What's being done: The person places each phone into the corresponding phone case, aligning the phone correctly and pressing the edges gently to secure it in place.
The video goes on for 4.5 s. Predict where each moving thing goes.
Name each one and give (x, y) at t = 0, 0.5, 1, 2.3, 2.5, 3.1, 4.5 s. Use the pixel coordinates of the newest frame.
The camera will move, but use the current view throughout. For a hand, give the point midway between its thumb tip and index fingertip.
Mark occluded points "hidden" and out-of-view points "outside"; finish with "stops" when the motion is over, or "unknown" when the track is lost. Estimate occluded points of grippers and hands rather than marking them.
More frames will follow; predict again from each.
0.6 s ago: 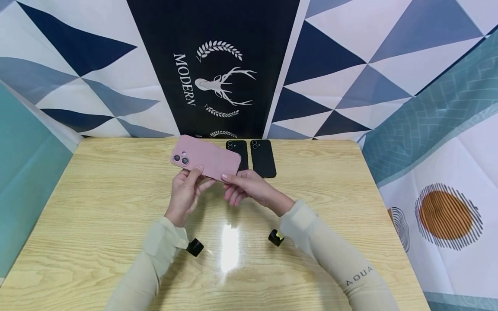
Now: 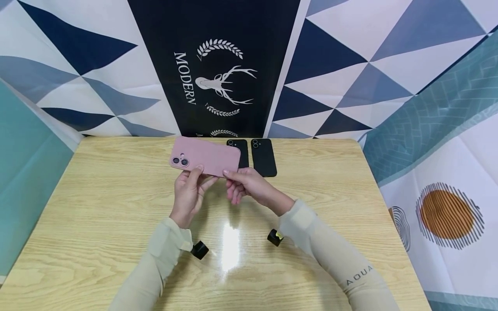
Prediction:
phone in a pink case: (205, 157) (206, 158) (211, 162) (211, 165) (215, 168) (219, 186) (216, 157)
left hand: (211, 163) (211, 164) (213, 167) (212, 170) (215, 173) (218, 178) (213, 172)
right hand: (234, 180) (235, 178) (245, 166) (242, 167) (240, 164) (241, 163) (250, 151)

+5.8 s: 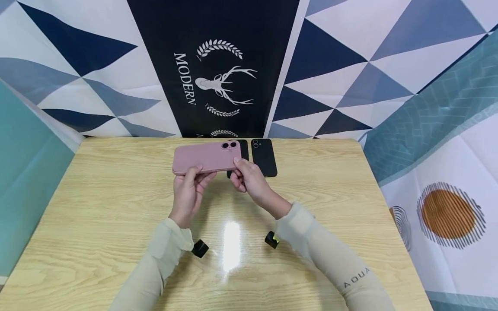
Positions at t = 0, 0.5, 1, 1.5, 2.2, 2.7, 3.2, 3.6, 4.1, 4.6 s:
phone in a pink case: (207, 158) (211, 158) (216, 161) (225, 168) (229, 175) (229, 175) (217, 163) (219, 164) (223, 178) (221, 186)
left hand: (210, 162) (212, 164) (210, 165) (221, 174) (230, 183) (228, 183) (219, 176) (223, 179) (219, 182) (215, 180)
right hand: (245, 167) (236, 174) (245, 171) (256, 149) (255, 152) (255, 153) (244, 164) (246, 158) (247, 164) (242, 170)

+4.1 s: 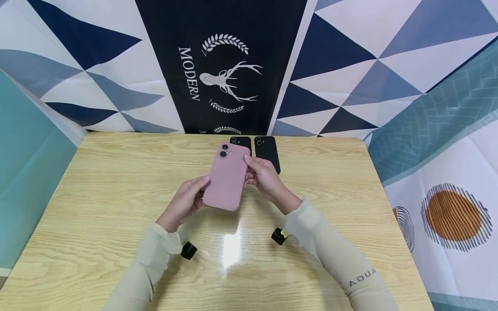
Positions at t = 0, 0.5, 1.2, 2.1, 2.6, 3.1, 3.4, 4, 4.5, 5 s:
phone in a pink case: (227, 176) (225, 183) (219, 183) (218, 175) (216, 169) (214, 165) (214, 163) (213, 161) (214, 159) (211, 157)
left hand: (223, 180) (219, 177) (215, 178) (213, 178) (213, 173) (210, 169) (211, 167) (210, 163) stops
right hand: (251, 162) (246, 168) (240, 179) (239, 175) (237, 169) (235, 165) (234, 163) (233, 161) (234, 158) (230, 157)

